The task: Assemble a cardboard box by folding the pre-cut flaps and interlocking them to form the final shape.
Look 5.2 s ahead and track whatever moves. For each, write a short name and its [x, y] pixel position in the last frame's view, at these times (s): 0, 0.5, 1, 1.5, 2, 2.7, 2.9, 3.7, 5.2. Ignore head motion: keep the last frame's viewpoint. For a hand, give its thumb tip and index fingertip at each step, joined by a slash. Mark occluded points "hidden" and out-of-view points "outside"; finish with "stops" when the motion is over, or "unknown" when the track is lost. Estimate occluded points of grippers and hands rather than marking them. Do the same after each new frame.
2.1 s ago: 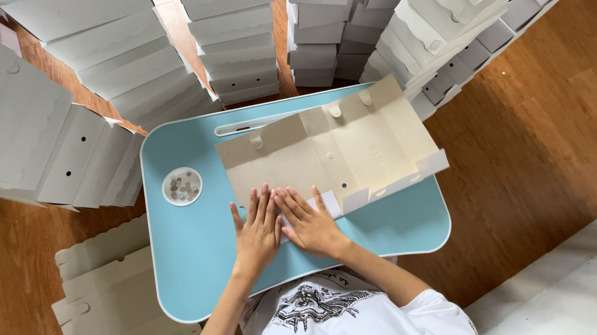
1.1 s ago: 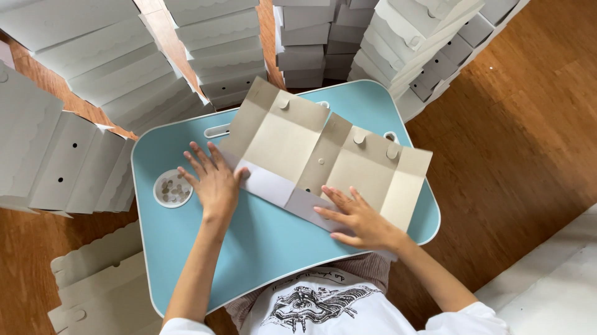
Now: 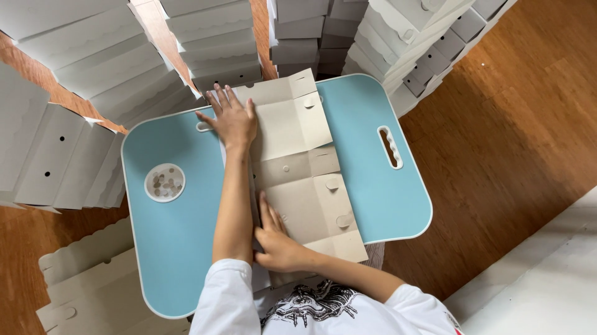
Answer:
pre-cut white and brown cardboard box: [287, 173] [284, 181] [279, 182] stops
left hand: [251, 99]/[228, 87] [258, 108]/[232, 93] [259, 110]/[234, 93] [267, 113]/[255, 89] [274, 117]/[276, 102] [271, 119]/[275, 94] [274, 121]/[279, 107] [272, 119]/[277, 105] [272, 114]/[276, 103]
right hand: [254, 256]/[252, 232] [342, 105]/[341, 95] [326, 84]/[308, 77] [290, 110]/[276, 104] [292, 98]/[283, 98] [290, 116]/[286, 80] [291, 120]/[284, 77] [290, 102]/[288, 85] [295, 136]/[294, 124]

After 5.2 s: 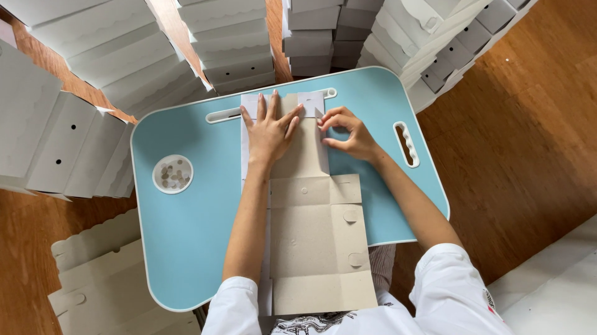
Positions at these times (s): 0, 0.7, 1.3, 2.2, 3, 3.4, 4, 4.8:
right hand: [322, 142]/[322, 130] [324, 176]/[309, 143] [325, 181]/[308, 141] [318, 121]/[323, 86] [323, 141]/[324, 109] [353, 189]/[351, 187] [325, 214]/[305, 204] [328, 201]/[323, 193]

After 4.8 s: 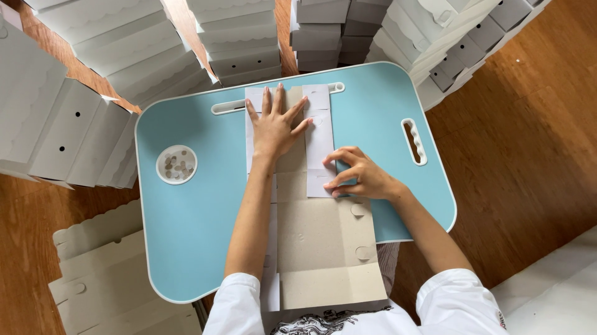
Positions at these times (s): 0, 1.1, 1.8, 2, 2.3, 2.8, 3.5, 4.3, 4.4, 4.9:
pre-cut white and brown cardboard box: [304, 186] [309, 183] [300, 181] [300, 180] [297, 175] [297, 171] [298, 173] [295, 166] [290, 162] [287, 163]
left hand: [311, 120]/[307, 99] [309, 117]/[304, 97] [305, 116]/[298, 93] [305, 115]/[299, 93] [303, 115]/[298, 96] [296, 108]/[287, 86] [293, 102]/[266, 73] [285, 94]/[246, 67] [278, 91]/[238, 66] [269, 91]/[238, 68]
right hand: [332, 196]/[327, 188] [347, 159]/[341, 151] [313, 254]/[319, 210] [305, 249]/[317, 207] [303, 232]/[317, 191] [303, 227]/[317, 185] [306, 237]/[322, 189] [328, 276]/[343, 230] [324, 272]/[341, 222] [302, 242]/[315, 194]

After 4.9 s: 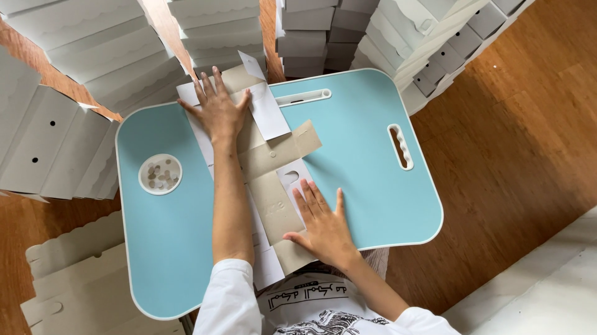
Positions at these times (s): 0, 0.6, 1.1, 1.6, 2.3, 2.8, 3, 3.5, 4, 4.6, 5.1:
pre-cut white and brown cardboard box: [266, 161] [266, 169] [282, 183] [302, 177] [302, 177] [286, 169] [287, 170] [286, 173] [299, 177] [297, 169] [316, 167]
left hand: [247, 90]/[215, 68] [264, 96]/[241, 75] [331, 128]/[329, 98] [269, 159]/[252, 120] [223, 157]/[212, 165] [189, 187]/[170, 192] [174, 222]/[170, 215] [174, 213]/[174, 211] [206, 196]/[196, 181] [243, 262]/[250, 254] [268, 241]/[265, 248]
right hand: [282, 238]/[294, 190] [295, 290]/[281, 257] [268, 281]/[244, 272] [261, 268]/[239, 245] [253, 268]/[251, 258] [258, 265]/[263, 264] [258, 264]/[262, 262] [259, 271]/[258, 266] [267, 265]/[256, 268] [267, 260]/[266, 260] [282, 255]/[279, 257]

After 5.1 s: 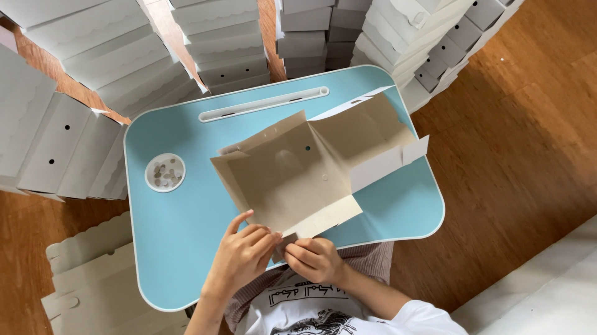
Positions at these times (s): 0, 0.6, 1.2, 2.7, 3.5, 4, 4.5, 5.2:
pre-cut white and brown cardboard box: [321, 164] [324, 166] [317, 161] [314, 159] [315, 160] [313, 156] stops
left hand: [276, 236]/[273, 244] [276, 243]/[285, 238] [267, 243]/[284, 235] [278, 236]/[282, 236] [273, 236]/[279, 229] [279, 236]/[280, 233] [277, 235]/[285, 231] [274, 235]/[279, 231]
right hand: [290, 250]/[286, 253] [289, 254]/[291, 257] [292, 245]/[291, 251] [291, 241]/[290, 250] [287, 239]/[288, 247] [285, 235]/[285, 237] [292, 235]/[290, 240] [287, 237]/[288, 241]

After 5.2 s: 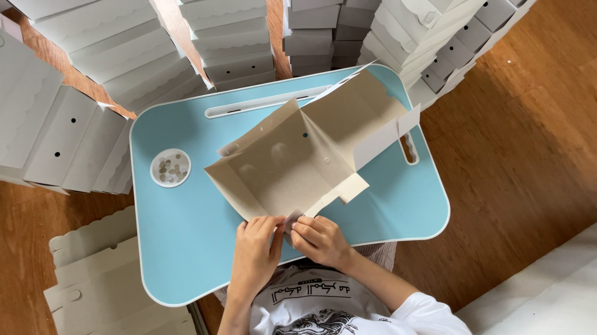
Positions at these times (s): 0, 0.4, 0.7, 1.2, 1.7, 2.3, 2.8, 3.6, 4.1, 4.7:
pre-cut white and brown cardboard box: [319, 149] [318, 149] [318, 148] [317, 148] [316, 147] [317, 147] [319, 151] [321, 153] [329, 158] [317, 153]
left hand: [280, 229]/[285, 225] [278, 231]/[289, 220] [273, 230]/[284, 218] [273, 225]/[280, 222] [267, 225]/[277, 220] [270, 227]/[282, 216] [276, 229]/[284, 220] [283, 234]/[289, 228] [281, 232]/[286, 228] [292, 235]/[295, 233]
right hand: [294, 231]/[294, 235] [294, 229]/[296, 235] [296, 229]/[289, 229] [292, 232]/[294, 239] [290, 234]/[295, 242] [288, 228]/[287, 232] [289, 233]/[282, 230] [287, 231]/[302, 206] [365, 200]/[355, 194] [344, 195]/[340, 188]

